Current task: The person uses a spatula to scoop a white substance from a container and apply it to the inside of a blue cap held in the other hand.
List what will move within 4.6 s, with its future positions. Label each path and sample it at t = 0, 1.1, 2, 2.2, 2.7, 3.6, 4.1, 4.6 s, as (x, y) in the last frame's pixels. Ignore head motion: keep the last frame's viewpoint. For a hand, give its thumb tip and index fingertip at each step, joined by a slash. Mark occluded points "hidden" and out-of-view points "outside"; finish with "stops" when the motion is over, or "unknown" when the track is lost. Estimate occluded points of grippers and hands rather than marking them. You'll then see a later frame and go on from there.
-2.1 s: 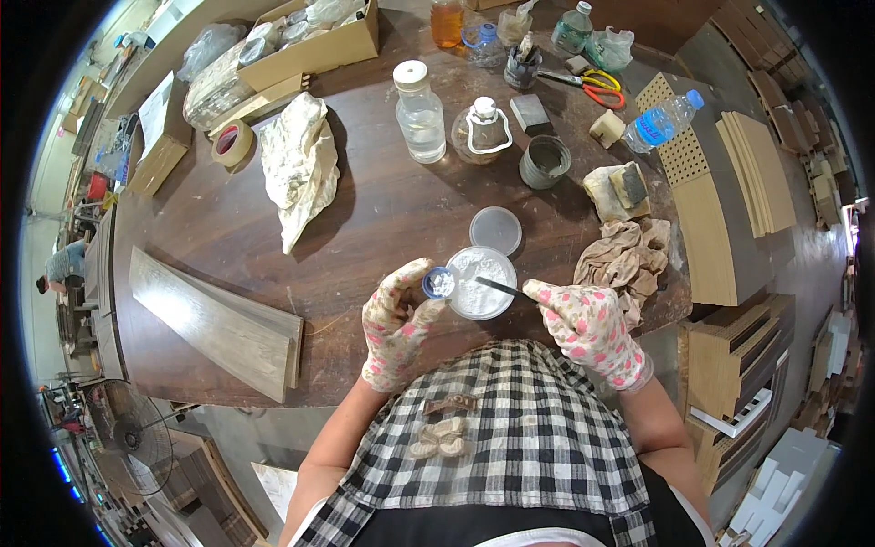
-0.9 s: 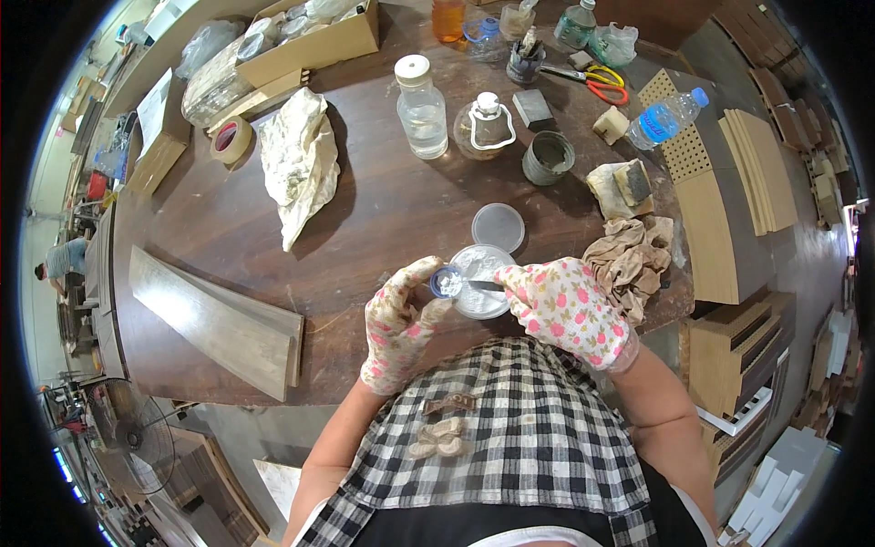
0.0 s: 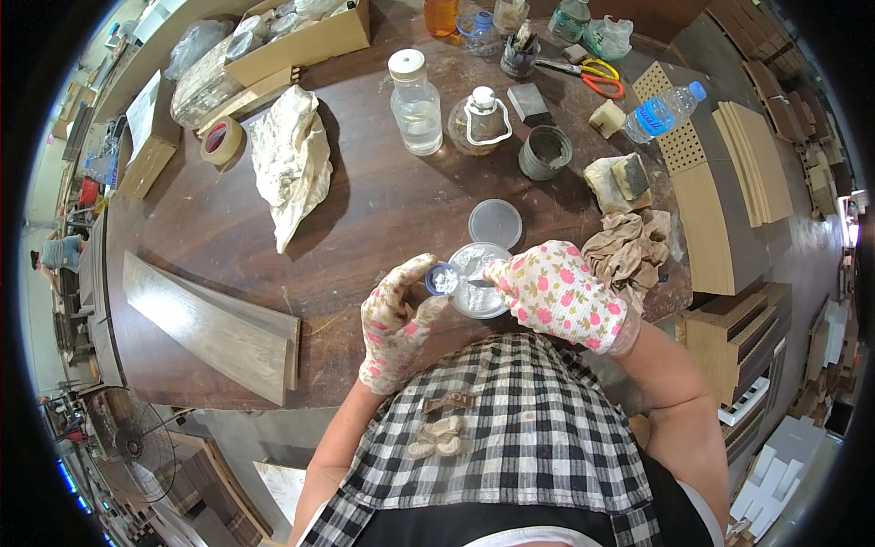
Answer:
small blue bottle cap: (442, 279) (453, 277) (457, 271) (452, 276) (451, 304) (521, 278) (539, 238) (533, 227)
clear tub of white powder: (479, 280) (479, 280) (479, 280) (479, 280) (466, 271) (422, 240) stops
black flat spatula: (481, 283) (492, 283) (504, 275) (535, 256) (506, 233) (499, 228) (494, 212) hidden
left hand: (443, 299)/(424, 262) (461, 296)/(442, 260) (462, 289)/(444, 254) (457, 294)/(436, 257) (452, 320)/(432, 280) (520, 297)/(515, 261) (538, 253)/(531, 221) (534, 240)/(528, 211)
right hand: (509, 295)/(500, 280) (553, 303)/(535, 285) (559, 305)/(549, 285) (582, 273)/(566, 253) (521, 256)/(518, 250) (527, 239)/(520, 233) (539, 184)/(550, 157) (564, 148)/(570, 149)

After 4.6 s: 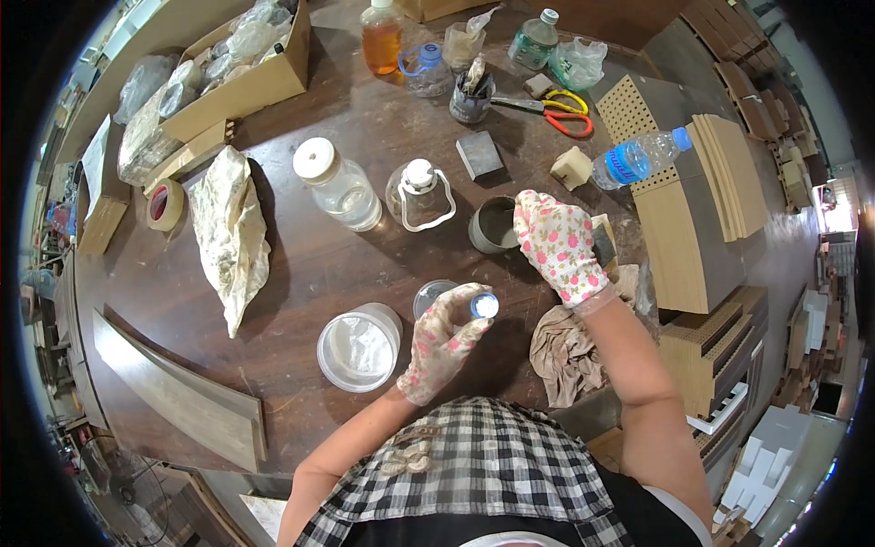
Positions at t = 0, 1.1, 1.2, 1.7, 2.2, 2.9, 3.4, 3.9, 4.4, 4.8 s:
small blue bottle cap: (484, 306) (483, 269) (484, 265) (483, 252) stops
gray metal blade spatula: hidden (512, 238) (513, 240) (536, 238) (526, 259) (529, 264) stops
left hand: (484, 321)/(478, 288) (487, 284)/(473, 256) (487, 280)/(474, 253) (488, 266)/(474, 240) stops
right hand: (521, 211)/(527, 211) (546, 236)/(538, 233) (552, 240)/(543, 237) (581, 246)/(573, 239) (568, 282)/(563, 266) (572, 293)/(565, 281) (573, 301)/(565, 287) stops

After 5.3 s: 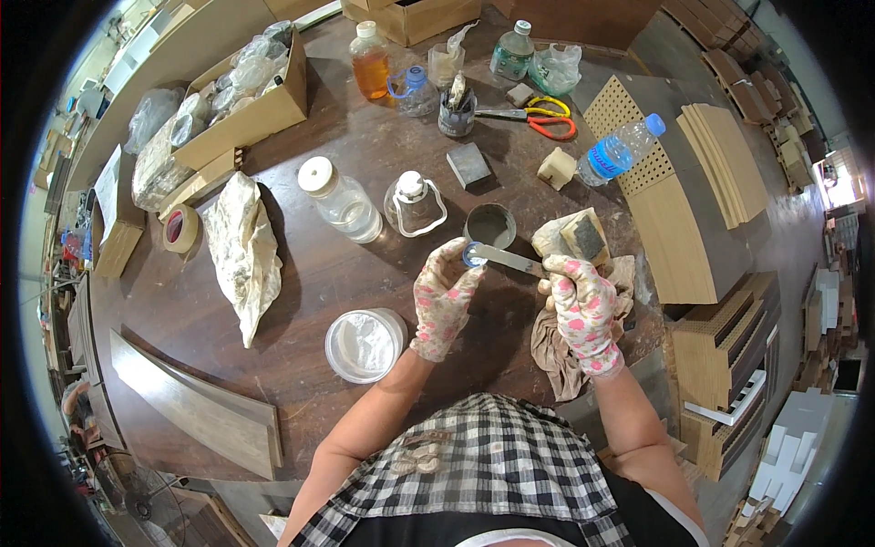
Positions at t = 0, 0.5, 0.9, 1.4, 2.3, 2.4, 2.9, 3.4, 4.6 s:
small blue bottle cap: (474, 254) (472, 255) (474, 254) (474, 254) (473, 260) (473, 260) (474, 259) (474, 261) (474, 289)
gray metal blade spatula: (510, 258) (513, 256) (519, 249) (518, 237) (508, 251) (506, 250) (515, 241) (515, 255) (507, 295)
left hand: (480, 267)/(464, 241) (479, 268)/(463, 241) (480, 266)/(464, 242) (479, 266)/(465, 242) (479, 274)/(464, 249) (479, 274)/(463, 250) (481, 271)/(464, 247) (481, 273)/(465, 248) (483, 304)/(466, 277)
right hand: (556, 276)/(548, 262) (560, 266)/(552, 256) (566, 261)/(559, 250) (554, 247)/(544, 238) (537, 268)/(534, 251) (535, 271)/(531, 256) (554, 262)/(544, 256) (563, 272)/(550, 260) (559, 310)/(543, 289)

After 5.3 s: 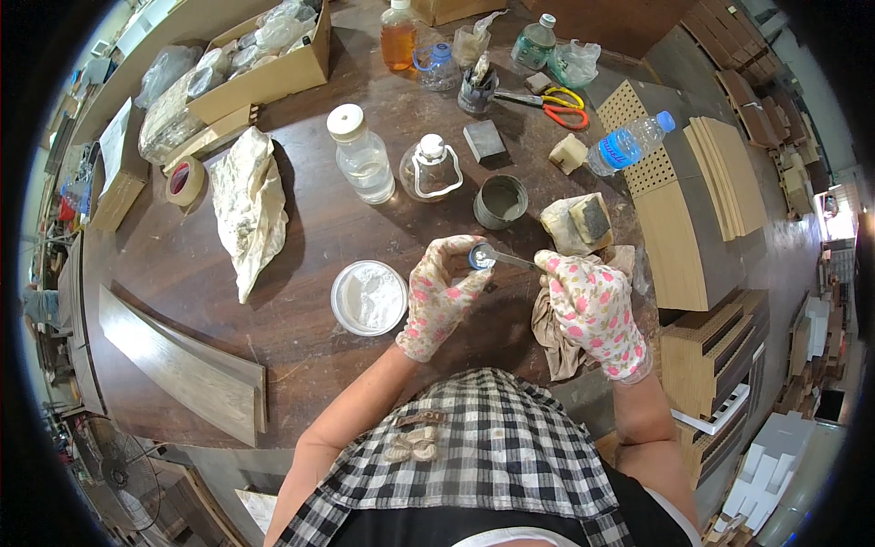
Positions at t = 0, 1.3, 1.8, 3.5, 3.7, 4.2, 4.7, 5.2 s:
left hand: (487, 273)/(472, 243) (470, 264)/(472, 241) (474, 265)/(478, 245) (467, 261)/(480, 241) stops
right hand: (557, 280)/(546, 258) (551, 271)/(532, 254) (557, 255)/(535, 246) (548, 277)/(532, 254) (545, 275)/(530, 255) (545, 282)/(529, 261) (548, 281)/(533, 259) (542, 277)/(526, 256)

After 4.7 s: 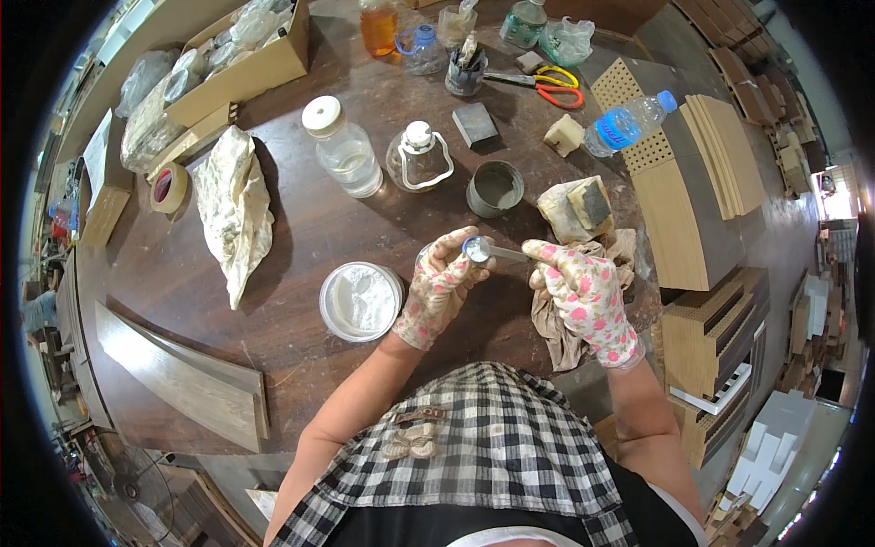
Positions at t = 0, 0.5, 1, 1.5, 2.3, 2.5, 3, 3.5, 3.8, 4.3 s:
small blue bottle cap: (476, 249) (471, 251) (475, 250) (479, 249) (479, 260) (476, 284) (404, 303) (324, 307) (317, 298) (324, 300)
gray metal blade spatula: (506, 253) (500, 252) (500, 245) (504, 249) (509, 257) (498, 279) (436, 297) (347, 291) (345, 279) (360, 280)
left hand: (464, 259)/(469, 230) (460, 258)/(466, 231) (461, 255)/(472, 231) (466, 252)/(478, 233) (472, 270)/(474, 236) (466, 297)/(469, 257) (405, 324)/(392, 277) (338, 324)/(308, 285) (337, 312)/(307, 278) (341, 316)/(321, 282)
right hand: (547, 272)/(529, 250) (539, 268)/(522, 247) (540, 264)/(523, 240) (540, 268)/(526, 248) (558, 271)/(537, 248) (555, 287)/(532, 263) (505, 296)/(473, 276) (414, 293)/(388, 271) (413, 283)/(385, 263) (413, 289)/(391, 264)

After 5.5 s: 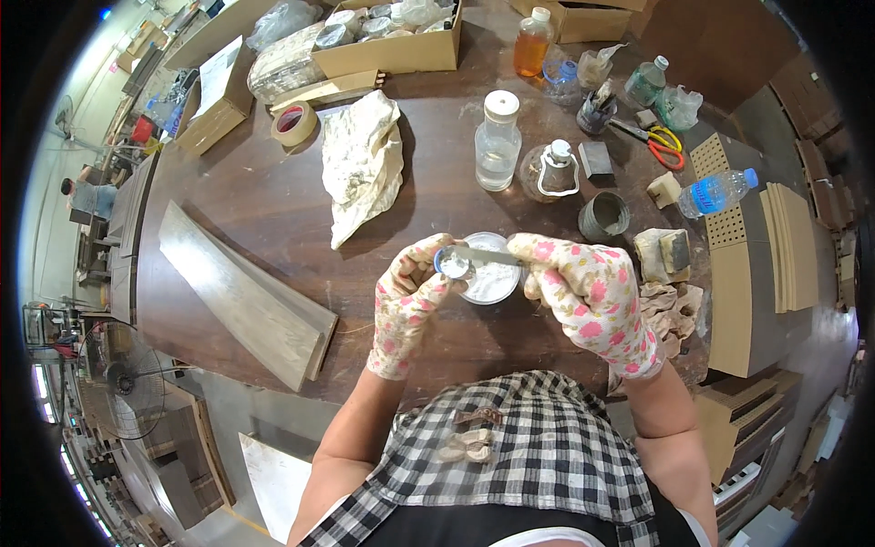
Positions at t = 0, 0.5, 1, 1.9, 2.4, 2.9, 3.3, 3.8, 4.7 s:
small blue bottle cap: (453, 261) (456, 260) (442, 267) (417, 260) (453, 235) (498, 255) (512, 257) (517, 260) (521, 261)
gray metal blade spatula: (489, 256) (474, 272) (471, 295) (506, 271) (503, 256) (536, 261) (538, 265) (539, 269) (540, 275)
left hand: (448, 276)/(440, 236) (444, 268)/(450, 239) (427, 274)/(441, 248) (403, 270)/(415, 239) (446, 245)/(449, 216) (490, 270)/(491, 231) (502, 274)/(504, 234) (505, 274)/(507, 236) (510, 286)/(509, 238)
right hand: (546, 267)/(523, 244) (527, 319)/(501, 278) (526, 350)/(486, 324) (536, 278)/(534, 262) (520, 261)/(522, 253) (557, 278)/(557, 268) (549, 289)/(557, 276) (548, 293)/(553, 282) (540, 309)/(548, 294)

